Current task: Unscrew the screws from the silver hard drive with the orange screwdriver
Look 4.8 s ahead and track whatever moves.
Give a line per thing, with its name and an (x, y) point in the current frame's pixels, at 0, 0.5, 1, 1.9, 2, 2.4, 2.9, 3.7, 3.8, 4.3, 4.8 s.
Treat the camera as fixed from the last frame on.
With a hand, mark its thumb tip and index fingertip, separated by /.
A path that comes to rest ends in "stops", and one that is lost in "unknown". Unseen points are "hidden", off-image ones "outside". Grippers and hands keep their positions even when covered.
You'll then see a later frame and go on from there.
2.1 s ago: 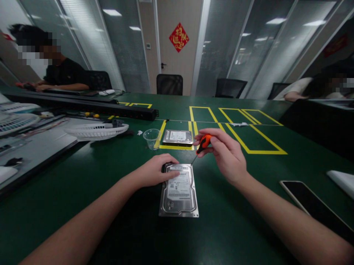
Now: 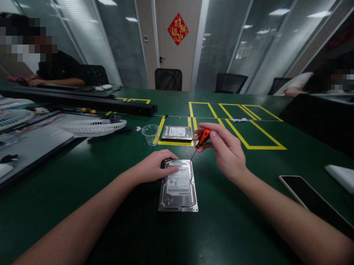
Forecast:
right hand: (208, 133)/(199, 127) (201, 137)/(201, 131) (205, 135)/(198, 129) (208, 134)/(198, 128) (206, 134)/(198, 128) (199, 138)/(202, 134) (210, 132)/(199, 129) (203, 136)/(198, 132) (207, 134)/(198, 130) (198, 139)/(203, 133) (205, 134)/(200, 129)

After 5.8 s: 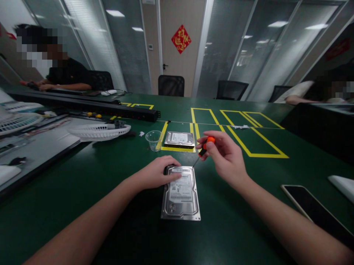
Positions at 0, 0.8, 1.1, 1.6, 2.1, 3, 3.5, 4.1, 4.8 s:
orange and black screwdriver: (202, 152) (202, 149) (202, 149) (202, 150) (204, 148) (201, 141) stops
right hand: (206, 143)/(204, 135) (205, 139)/(204, 134) (204, 141)/(200, 135) (200, 142)/(201, 136) (200, 141)/(204, 138) (203, 132)/(194, 134) (204, 131)/(195, 133) (204, 132)/(195, 133) (201, 135)/(199, 136)

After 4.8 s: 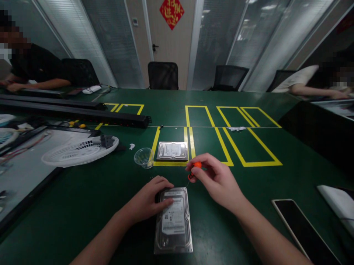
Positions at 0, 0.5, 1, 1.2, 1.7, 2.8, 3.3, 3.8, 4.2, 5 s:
orange and black screwdriver: (192, 174) (190, 175) (190, 176) (191, 180) (193, 181) (191, 181) (190, 179) (189, 180) (190, 184) (190, 179)
right hand: (191, 169)/(190, 167) (192, 167)/(185, 165) (192, 168)/(184, 165) (187, 172)/(191, 167) (189, 172)/(191, 168) (188, 175)/(186, 171) (191, 171)/(184, 169) (192, 171)/(182, 170) (186, 176)/(184, 172) (191, 171)/(182, 168)

